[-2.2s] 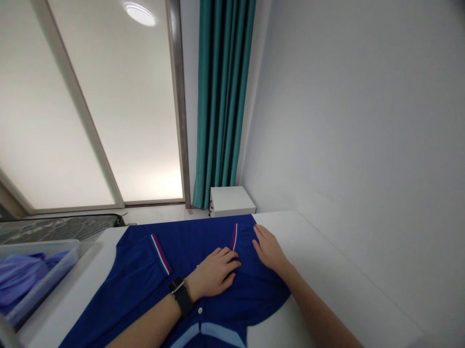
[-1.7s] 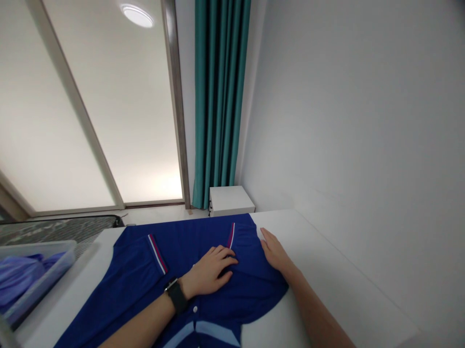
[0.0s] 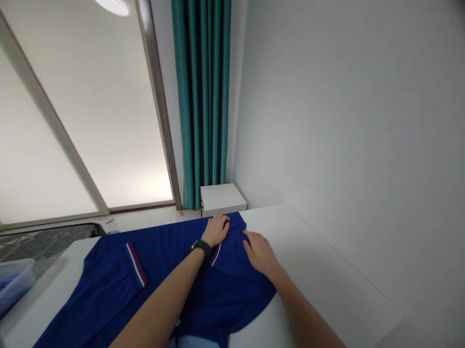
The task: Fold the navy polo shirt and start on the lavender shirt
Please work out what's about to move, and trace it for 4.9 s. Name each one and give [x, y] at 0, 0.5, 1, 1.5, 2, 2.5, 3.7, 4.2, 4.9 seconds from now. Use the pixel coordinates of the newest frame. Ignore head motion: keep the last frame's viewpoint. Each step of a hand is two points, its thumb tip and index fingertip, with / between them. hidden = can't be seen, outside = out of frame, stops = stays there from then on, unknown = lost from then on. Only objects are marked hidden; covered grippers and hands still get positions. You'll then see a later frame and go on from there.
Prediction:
left hand: [229, 223]/[231, 223] [226, 224]/[230, 219] [226, 222]/[230, 218] [227, 224]/[229, 218] [225, 223]/[229, 220] [221, 221]/[225, 219] [227, 223]/[227, 220] [217, 245]/[223, 244] [213, 255]/[220, 255]
right hand: [246, 241]/[242, 233] [243, 222]/[242, 226] [239, 223]/[238, 224] [241, 222]/[237, 219] [239, 248]/[238, 235] [216, 278]/[216, 252] [247, 245]/[244, 233] [244, 249]/[244, 234] [239, 253]/[239, 236]

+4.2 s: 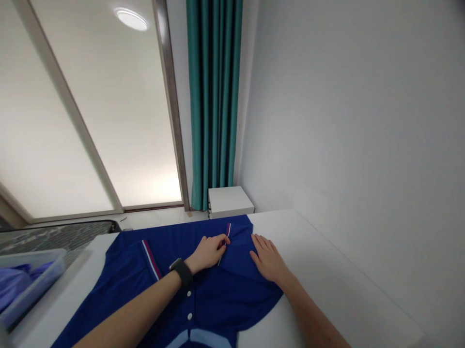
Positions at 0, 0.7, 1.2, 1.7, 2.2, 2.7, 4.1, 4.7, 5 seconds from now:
left hand: [226, 246]/[231, 245] [222, 255]/[228, 256] [224, 257]/[226, 255] [224, 258]/[227, 254] [246, 268]/[250, 249] [237, 247]/[239, 236] [245, 256]/[245, 239] [240, 246]/[242, 238] [241, 228]/[241, 231]
right hand: [251, 252]/[251, 236] [247, 254]/[246, 238] [239, 257]/[240, 239] [241, 257]/[241, 241] [258, 247]/[254, 234] [248, 254]/[251, 238] [253, 243]/[248, 230] [245, 241]/[244, 228] [248, 241]/[246, 229]

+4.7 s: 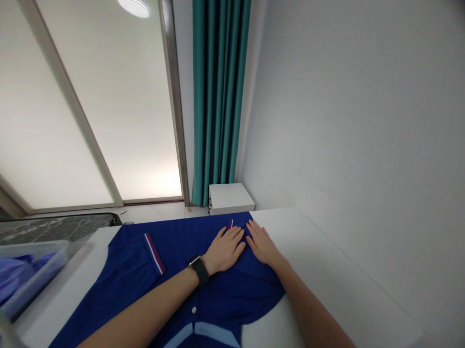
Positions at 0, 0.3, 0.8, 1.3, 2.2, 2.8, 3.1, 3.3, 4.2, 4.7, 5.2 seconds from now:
left hand: [244, 242]/[245, 234] [244, 224]/[244, 227] [246, 237]/[248, 226] [248, 244]/[247, 231] [246, 239]/[247, 228] [235, 266]/[239, 246] [231, 271]/[236, 250] [231, 270]/[235, 250] [230, 270]/[236, 251] [230, 271]/[235, 251] [225, 235]/[232, 231]
right hand: [248, 237]/[247, 224] [251, 237]/[249, 225] [246, 242]/[247, 228] [253, 241]/[249, 230] [251, 247]/[246, 233] [251, 242]/[248, 229] [233, 239]/[231, 225] [230, 238]/[230, 224] [250, 220]/[246, 216] [250, 217]/[246, 213] [246, 239]/[246, 227]

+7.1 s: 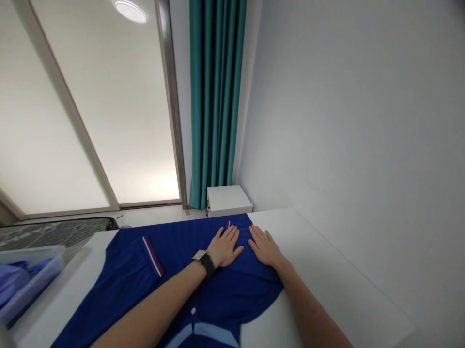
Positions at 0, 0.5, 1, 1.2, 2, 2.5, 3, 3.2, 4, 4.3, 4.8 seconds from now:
left hand: [244, 247]/[242, 232] [248, 242]/[252, 232] [249, 241]/[249, 229] [253, 247]/[253, 233] [230, 263]/[235, 246] [187, 264]/[193, 246] [148, 275]/[157, 259] [154, 287]/[164, 263] [151, 285]/[152, 282] [150, 283]/[154, 279] [167, 299]/[178, 270]
right hand: [250, 240]/[249, 228] [252, 266]/[249, 247] [261, 283]/[253, 259] unknown

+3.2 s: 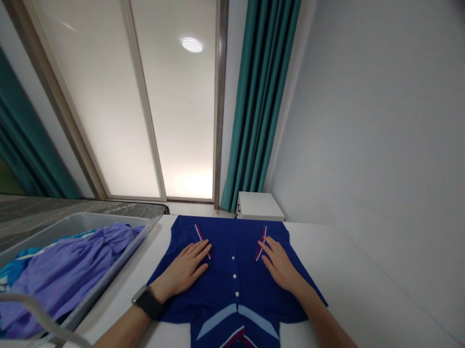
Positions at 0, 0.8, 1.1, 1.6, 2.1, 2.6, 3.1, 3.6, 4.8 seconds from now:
left hand: [207, 264]/[213, 247] [205, 262]/[205, 260] [205, 259]/[206, 258] [216, 277]/[224, 256] [232, 291]/[238, 260] [241, 330]/[249, 282] [214, 270]/[219, 250] [217, 289]/[223, 263] [203, 289]/[208, 276]
right hand: [263, 256]/[258, 243] [262, 257]/[260, 262] [259, 257]/[258, 260] [253, 262]/[254, 245] [251, 265]/[255, 246] [251, 266]/[255, 247] [252, 264]/[254, 246] [245, 286]/[247, 260] [265, 289]/[260, 277]

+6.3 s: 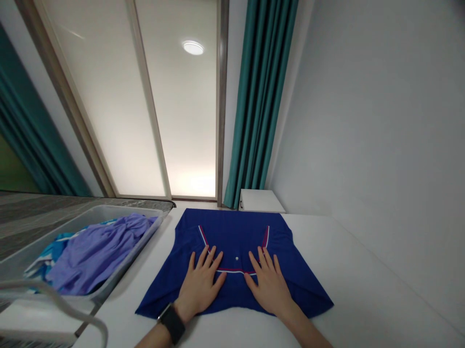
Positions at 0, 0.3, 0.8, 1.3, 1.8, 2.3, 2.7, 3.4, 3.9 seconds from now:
navy polo shirt: [236, 258] [236, 261] [235, 263] [236, 265] [236, 272] stops
left hand: [225, 273]/[224, 253] [223, 276]/[222, 255] [203, 232]/[204, 221] [200, 234]/[200, 223] [196, 245]/[197, 233] [202, 235]/[203, 224] [213, 223]/[213, 215] [212, 223]/[210, 214] [197, 214]/[195, 209]
right hand: [245, 273]/[250, 252] [246, 276]/[251, 256] [261, 235]/[262, 224] [268, 238]/[271, 227] [273, 248]/[275, 236] [266, 238]/[268, 229] [247, 224]/[249, 216] stops

